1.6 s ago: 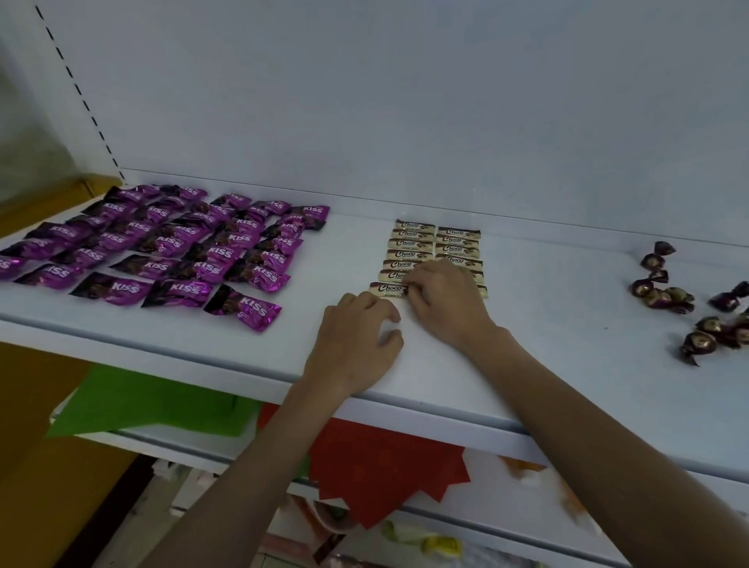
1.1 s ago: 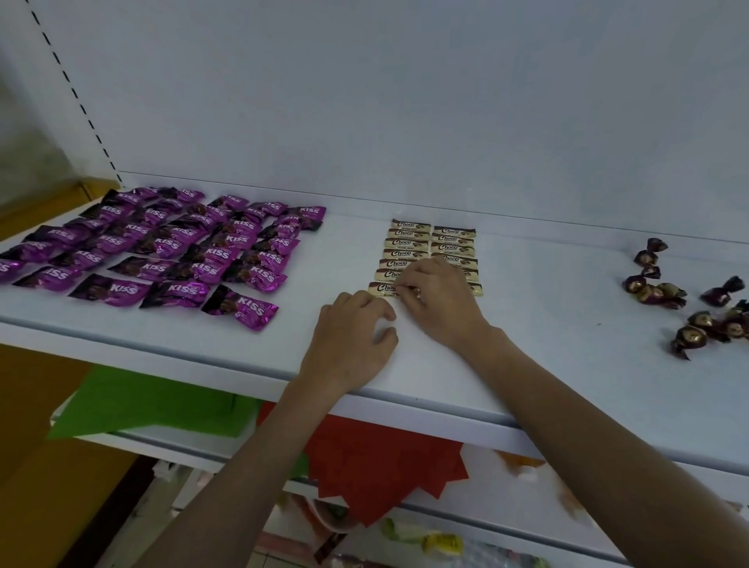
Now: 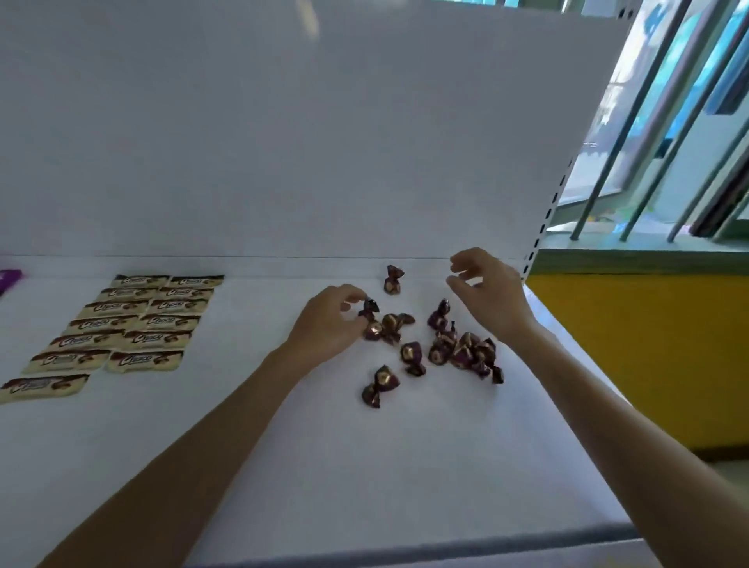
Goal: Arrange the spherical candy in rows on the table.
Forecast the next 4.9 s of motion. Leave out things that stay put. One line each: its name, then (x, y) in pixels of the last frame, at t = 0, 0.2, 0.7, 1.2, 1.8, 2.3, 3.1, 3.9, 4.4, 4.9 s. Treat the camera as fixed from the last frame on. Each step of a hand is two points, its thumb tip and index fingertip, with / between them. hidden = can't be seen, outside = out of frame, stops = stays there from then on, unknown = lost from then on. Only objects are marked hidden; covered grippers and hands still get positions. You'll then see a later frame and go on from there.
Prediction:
maroon and gold round candy: (393, 281) (393, 281) (367, 271) (354, 269) stops
maroon and gold round candy: (367, 312) (365, 305) (347, 285) (344, 288) (391, 274) (388, 277) (373, 271) stops
maroon and gold round candy: (376, 331) (376, 331) (376, 331) (376, 331) (376, 331) (362, 308) (349, 294) (374, 284) (362, 298) (354, 280)
left hand: (367, 314)/(368, 296) (376, 310)/(374, 303) (358, 286)/(352, 286) (350, 287)/(347, 269) (396, 299)/(378, 280) (379, 313)/(378, 298) (364, 307)/(361, 291) (381, 301)/(370, 285) (354, 323)/(350, 315) (391, 305)/(384, 299)
right hand: (448, 276)/(448, 262) (413, 286)/(418, 275) (359, 285)/(361, 276) (364, 268)/(357, 254) (386, 286)/(392, 282) (382, 286)/(394, 280) (384, 264)/(390, 271) (375, 293)/(371, 283) (360, 301)/(361, 292) (402, 269)/(410, 273)

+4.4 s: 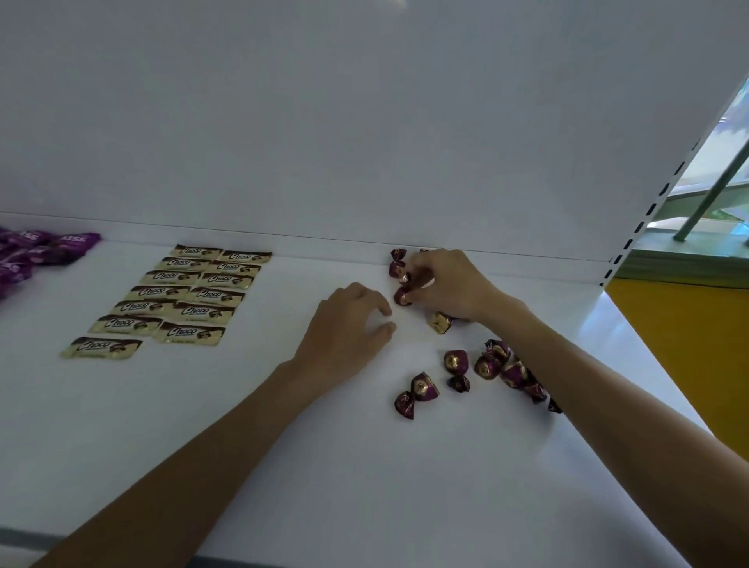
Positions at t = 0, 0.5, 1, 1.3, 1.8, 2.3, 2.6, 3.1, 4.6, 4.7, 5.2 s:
maroon and gold round candy: (405, 294) (398, 273) stops
maroon and gold round candy: (440, 321) (440, 322) (430, 306) (415, 285) (410, 282) (397, 294) stops
maroon and gold round candy: (469, 309) (469, 309) (466, 292) (455, 284) (449, 284) (432, 289) (423, 281) stops
maroon and gold round candy: (418, 392) (418, 392) (418, 392) (418, 392) (418, 392) (418, 392) (418, 392) (418, 392) (366, 360) (361, 361) (364, 347)
maroon and gold round candy: (456, 368) (456, 368) (456, 368) (456, 368) (456, 368) (456, 368) (456, 368) (456, 368) (434, 361) (427, 355) (438, 337)
left hand: (393, 320)/(391, 311) (436, 306)/(429, 298) (437, 316)/(439, 303) (409, 292)/(433, 280) (413, 281)/(425, 274) (404, 303)/(406, 291) (406, 299)/(399, 291) (395, 302)/(386, 286) (389, 373)/(383, 345) (382, 374)/(370, 351) (375, 363)/(371, 336)
right hand: (404, 296)/(404, 287) (455, 266)/(463, 271) (469, 300)/(466, 295) (462, 289)/(443, 280) (454, 291)/(444, 286) (435, 291)/(431, 284) (421, 285)/(426, 279) (445, 286)/(445, 284) (426, 369)/(426, 340) (426, 356)/(421, 332) (430, 338)/(427, 313)

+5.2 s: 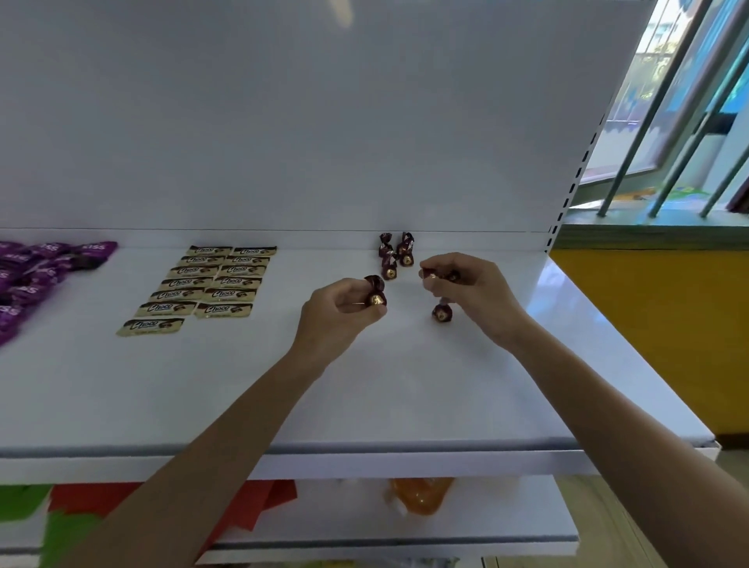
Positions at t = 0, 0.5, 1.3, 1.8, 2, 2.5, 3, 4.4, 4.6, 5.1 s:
maroon and gold round candy: (376, 294) (381, 281) (391, 278) stops
maroon and gold round candy: (429, 275) (426, 267) (412, 267) stops
maroon and gold round candy: (442, 312) (442, 312) (442, 312) (442, 312) (440, 310) (408, 300) (387, 307) (390, 294) stops
maroon and gold round candy: (486, 313) (486, 313) (486, 313) (486, 313) (486, 312) (456, 287) (439, 303) (412, 282) stops
left hand: (385, 306)/(379, 286) (391, 288)/(382, 276) (397, 291)/(380, 270) (435, 311)/(425, 291) (451, 320)/(441, 300) (423, 310)/(415, 297) (398, 315)/(389, 302) (392, 302)/(376, 284) (393, 294)/(379, 267) (464, 324)/(487, 310)
right hand: (423, 282)/(419, 264) (423, 277)/(421, 264) (416, 269)/(419, 255) (472, 289)/(467, 295) (474, 299)/(475, 302) (452, 303)/(449, 285) (430, 311)/(434, 291) (441, 258)/(437, 257) (479, 258)/(472, 265) (532, 329)/(512, 299)

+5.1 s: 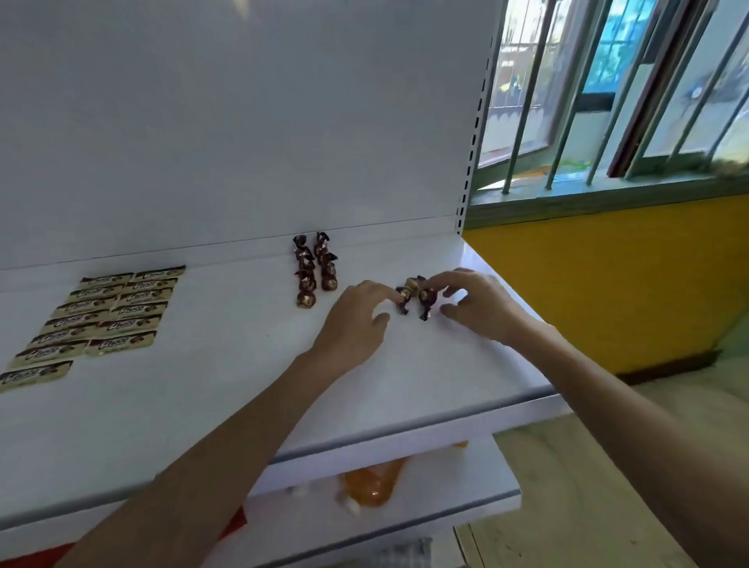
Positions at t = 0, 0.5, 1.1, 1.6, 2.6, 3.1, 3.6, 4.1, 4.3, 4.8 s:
maroon and gold round candy: (403, 297) (395, 297) (312, 292) (288, 299) (308, 310) (308, 317) stops
maroon and gold round candy: (427, 300) (434, 296) (362, 276) (335, 281) (337, 294) stops
maroon and gold round candy: (414, 286) (414, 286) hidden hidden hidden (386, 297) (348, 307) (340, 314) (343, 314) (331, 315)
left hand: (382, 314)/(401, 297) (394, 301)/(395, 291) (323, 302)/(320, 299) (293, 305)/(293, 297) (310, 317)/(298, 302) (296, 333)/(295, 314) (295, 348)/(301, 331) (296, 349)/(301, 331) (296, 349)/(301, 331) (280, 349)/(286, 334)
right hand: (446, 309)/(425, 283) (441, 301)/(434, 289) (362, 281)/(363, 270) (339, 294)/(338, 278) (354, 280)/(355, 272) (379, 279)/(371, 281) (353, 318)/(343, 298) (337, 310)/(347, 305) (333, 316)/(339, 307) (335, 311)/(338, 296)

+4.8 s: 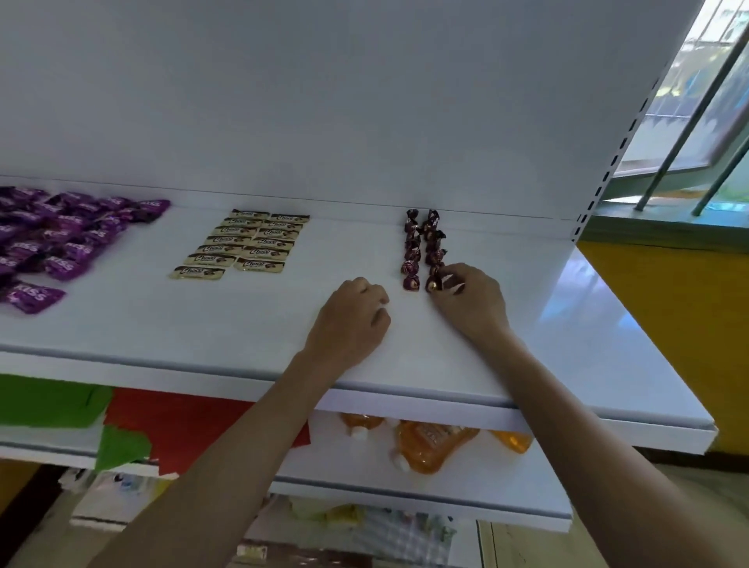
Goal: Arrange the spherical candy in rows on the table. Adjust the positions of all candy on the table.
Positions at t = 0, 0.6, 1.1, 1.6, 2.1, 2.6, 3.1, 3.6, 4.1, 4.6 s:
maroon and gold round candy: (435, 283) (406, 294) hidden hidden hidden hidden hidden hidden hidden hidden
left hand: (382, 303)/(387, 292) (79, 315)/(80, 292) outside outside outside outside outside outside outside outside
right hand: (434, 283)/(438, 271) (149, 238)/(148, 179) outside outside outside outside outside outside outside outside

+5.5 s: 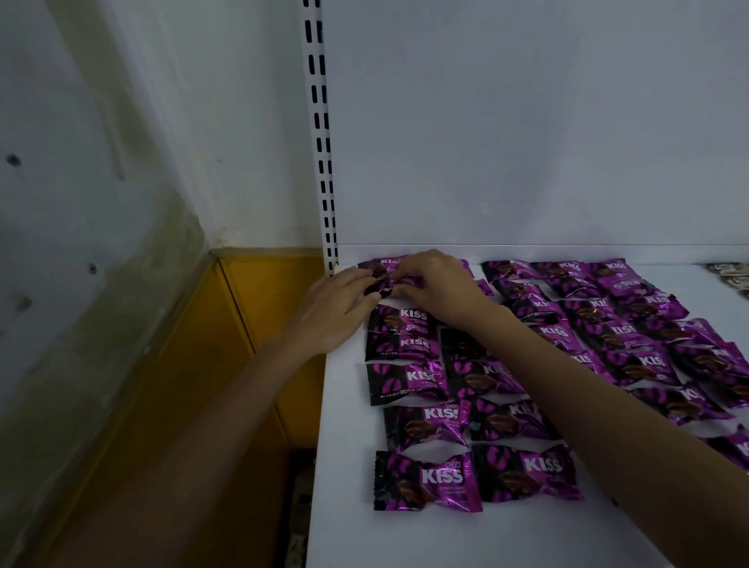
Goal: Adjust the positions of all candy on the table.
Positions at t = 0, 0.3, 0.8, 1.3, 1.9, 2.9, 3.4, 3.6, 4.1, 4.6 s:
purple KISS packet: (403, 347) (403, 347) (403, 347) (403, 347) (402, 347) (404, 365) stops
purple KISS packet: (426, 424) (426, 424) (426, 424) (426, 424) (426, 424) (426, 424) (414, 414) (414, 409) (419, 412) (404, 408)
left hand: (378, 291)/(377, 273) (367, 282)/(372, 259) (371, 280)/(359, 270) (371, 292)/(374, 283) (397, 395)/(398, 366) (396, 376)/(397, 352) (451, 499)/(454, 457) (443, 504)/(445, 460) (456, 478)/(457, 390) (423, 324)/(406, 280)
right hand: (392, 288)/(391, 278) (399, 277)/(390, 268) (406, 281)/(394, 273) (405, 316)/(406, 304) (420, 356)/(408, 335) (413, 352)/(413, 342) (415, 393)/(402, 371) (417, 382)/(405, 368) (429, 323)/(413, 299) (451, 316)/(457, 279)

